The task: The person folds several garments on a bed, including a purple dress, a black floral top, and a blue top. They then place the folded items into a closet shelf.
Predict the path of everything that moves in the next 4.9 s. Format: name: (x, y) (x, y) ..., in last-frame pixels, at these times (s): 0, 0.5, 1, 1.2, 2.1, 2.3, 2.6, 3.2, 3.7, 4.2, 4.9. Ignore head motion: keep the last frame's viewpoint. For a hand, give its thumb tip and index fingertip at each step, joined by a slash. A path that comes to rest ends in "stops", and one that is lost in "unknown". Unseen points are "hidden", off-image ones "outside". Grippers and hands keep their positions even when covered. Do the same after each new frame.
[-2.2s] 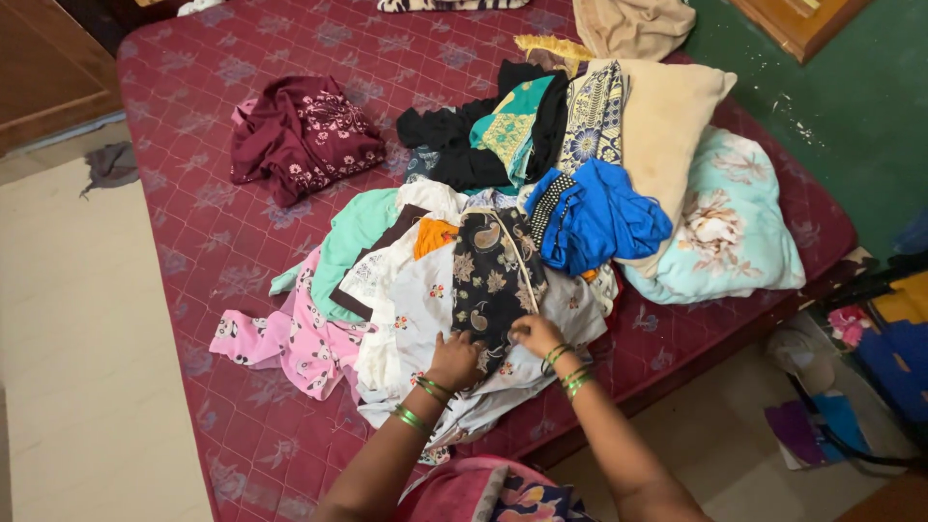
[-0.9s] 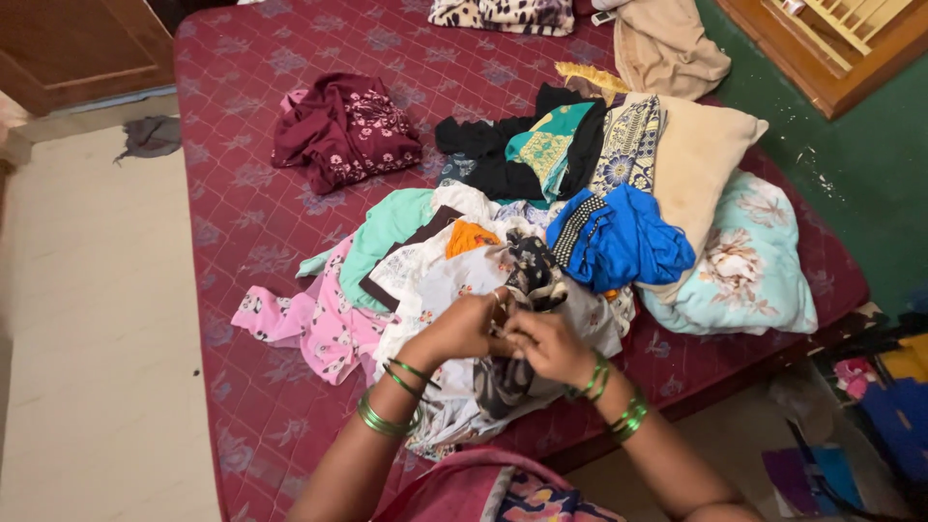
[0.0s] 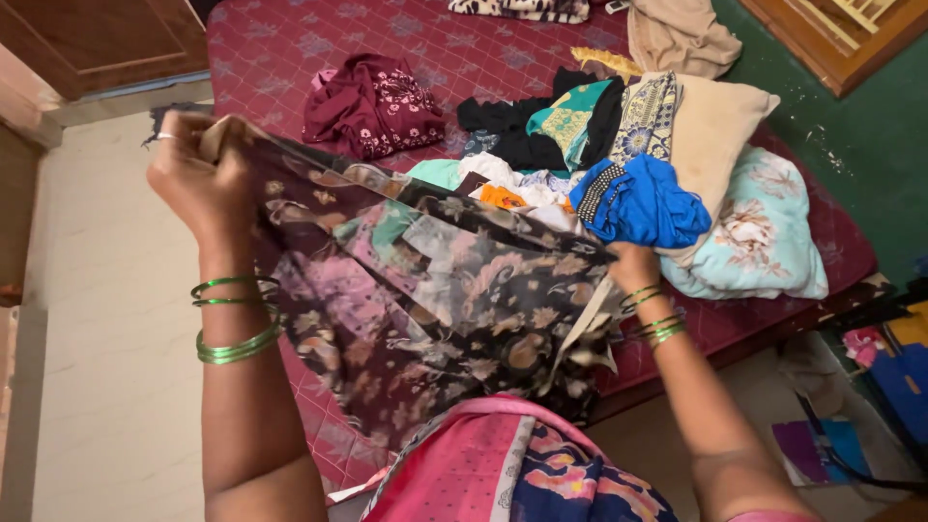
black floral paisley garment with beige trim: (435, 297) (509, 364) (512, 353) (524, 351) (496, 352) (472, 340) (441, 325) (477, 351) (496, 347) (462, 316) (492, 357)
left hand: (237, 126)/(225, 133) (522, 310)/(510, 282) (500, 270)/(509, 263) (506, 266)/(508, 260) (414, 227)/(415, 224) (384, 201)/(378, 196) (280, 173)/(273, 170) (460, 272)/(459, 248) (488, 232)/(480, 234) (317, 167)/(303, 169) (513, 289)/(516, 264)
right hand: (610, 260)/(604, 244) (525, 283)/(524, 274) (564, 291)/(556, 281) (593, 301)/(593, 293) (622, 305)/(619, 297) (639, 290)/(639, 279) (673, 275)/(670, 276) (513, 256)/(514, 252) (542, 266)/(543, 265) (619, 287)/(621, 286) (524, 279)/(531, 268)

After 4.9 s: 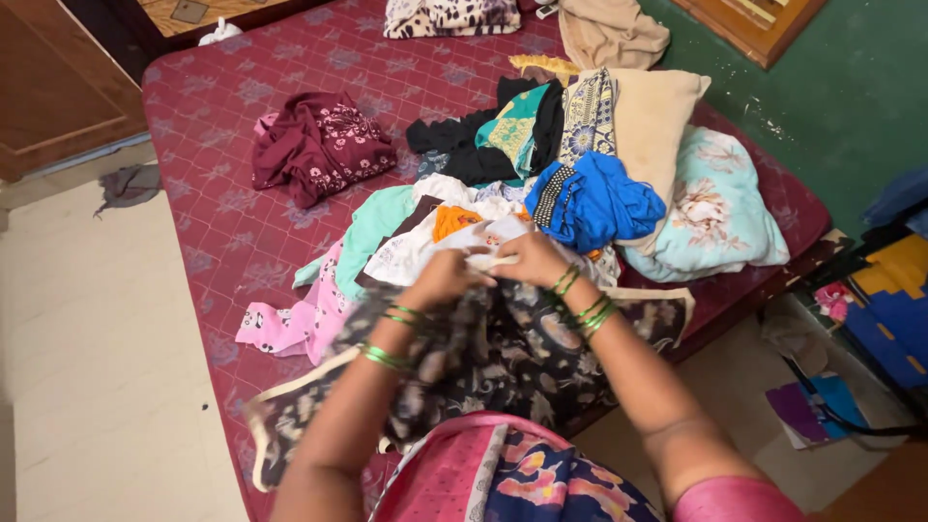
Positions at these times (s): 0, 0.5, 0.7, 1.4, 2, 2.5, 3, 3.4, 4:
black floral paisley garment with beige trim: (478, 355) (476, 332) (475, 330) (502, 288) (538, 299) (549, 296) (560, 290) stops
left hand: (487, 284)/(485, 259) (396, 231)/(384, 234) (361, 227)/(357, 228) (474, 139)/(471, 138) (499, 319)/(500, 309) (504, 314)/(499, 311) (524, 308)/(530, 303) (529, 318)/(538, 316) (506, 319)/(507, 318)
right hand: (496, 273)/(501, 260) (579, 274)/(580, 271) (611, 290)/(609, 287) (605, 336)/(603, 318) (554, 342)/(556, 298) (553, 319)/(548, 304) (552, 325)/(546, 303) (543, 323)/(550, 326) (528, 335)/(538, 337)

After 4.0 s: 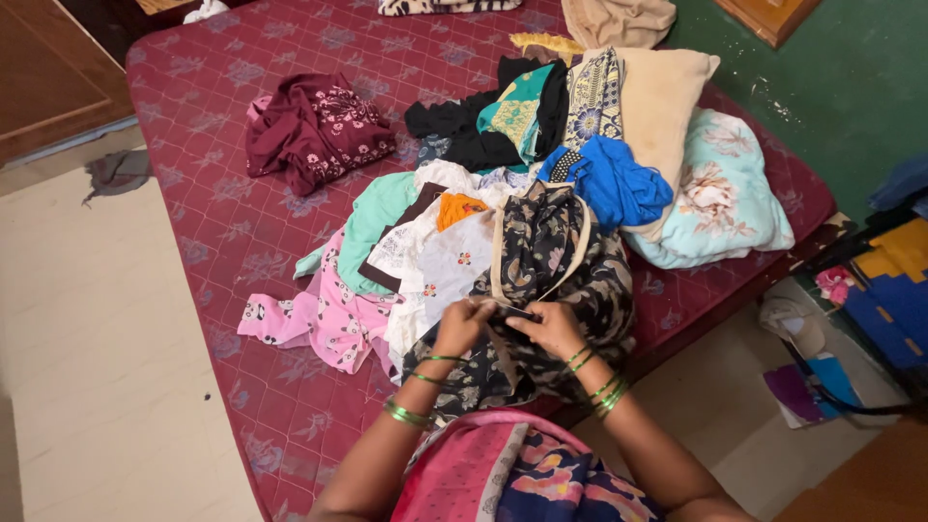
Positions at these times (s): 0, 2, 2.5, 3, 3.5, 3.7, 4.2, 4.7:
black floral paisley garment with beige trim: (544, 283) (461, 302) (473, 326) (485, 314) (508, 328) (500, 335) (490, 374) (491, 383)
left hand: (490, 307)/(492, 306) (46, 241)/(63, 238) (182, 257)/(176, 263) (270, 248)/(265, 253) (482, 291)/(475, 290) (502, 303)/(498, 301) (486, 336)/(485, 335) (499, 354)/(500, 345)

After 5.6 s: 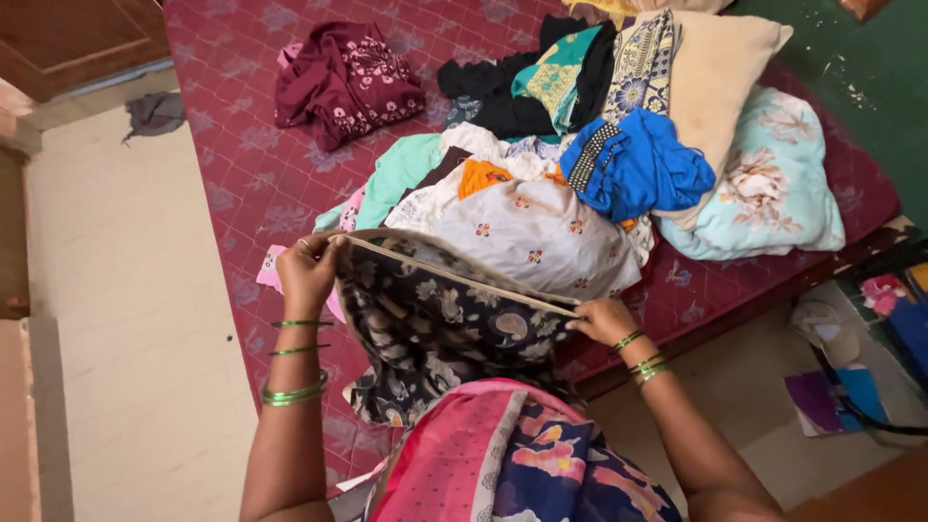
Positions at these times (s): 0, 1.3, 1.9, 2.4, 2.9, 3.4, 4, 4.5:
black floral paisley garment with beige trim: (442, 319) (388, 309) (437, 270) (512, 172) (515, 264) (529, 81) (527, 271) (532, 277)
left hand: (339, 236)/(340, 231) (229, 173)/(232, 165) (289, 149)/(287, 141) (229, 27)/(230, 23) (311, 122)/(317, 125) outside (374, 341)/(381, 337) (358, 349)/(366, 348)
right hand: (567, 325)/(578, 318) (565, 341)/(560, 338) (628, 182)/(624, 188) (816, 13)/outside (752, 162)/(755, 154) outside (667, 382)/(666, 380) (699, 398)/(697, 395)

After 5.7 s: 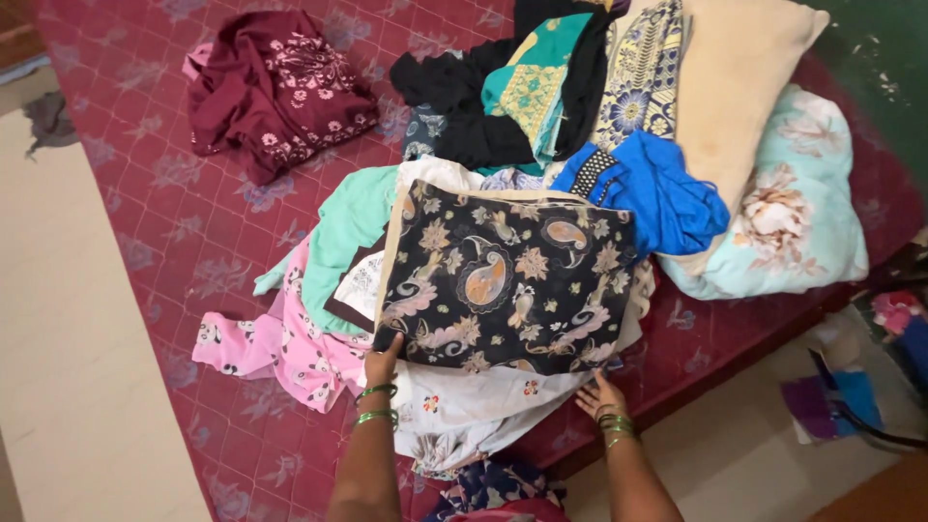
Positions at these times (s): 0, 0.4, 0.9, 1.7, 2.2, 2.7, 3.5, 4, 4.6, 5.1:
black floral paisley garment with beige trim: (508, 280) (506, 289) (510, 295) (490, 273) (499, 264) (496, 259) (490, 319) (470, 392) (493, 445) outside
left hand: (401, 331)/(388, 343) (383, 342)/(386, 344) (379, 339)/(386, 341) (353, 287)/(358, 284) (395, 295)/(399, 299) (390, 277)/(389, 291) (511, 370)/(493, 362) (442, 435)/(437, 419) (417, 425)/(421, 415) (615, 481)/(634, 467)
right hand: (594, 348)/(594, 359) (598, 340)/(589, 344) (586, 361)/(590, 364) (614, 295)/(609, 294) (609, 289)/(607, 296) (592, 285)/(600, 289) (512, 355)/(517, 313) (499, 373)/(517, 331) (540, 464)/(528, 450) outside

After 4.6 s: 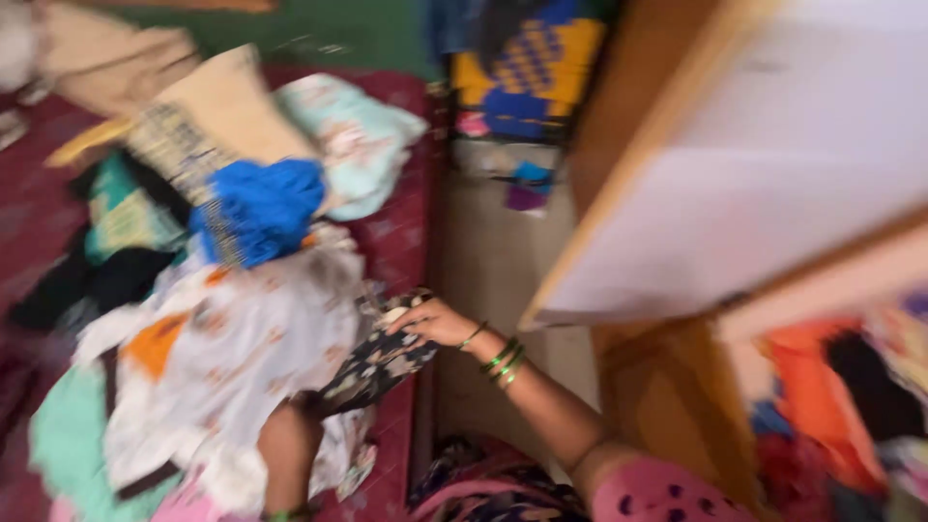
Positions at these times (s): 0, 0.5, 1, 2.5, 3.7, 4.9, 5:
black floral paisley garment with beige trim: (377, 355) (547, 285) outside hidden hidden hidden hidden
left hand: (319, 404)/(317, 397) (451, 293)/(453, 277) outside (777, 348)/(800, 332) (336, 357)/(293, 324) (325, 366)/(285, 348) (325, 362)/(287, 342)
right hand: (407, 330)/(392, 329) (618, 304)/(599, 287) outside (805, 347)/(816, 330) (383, 322)/(376, 302) (310, 228)/(308, 222) (312, 229)/(310, 222)

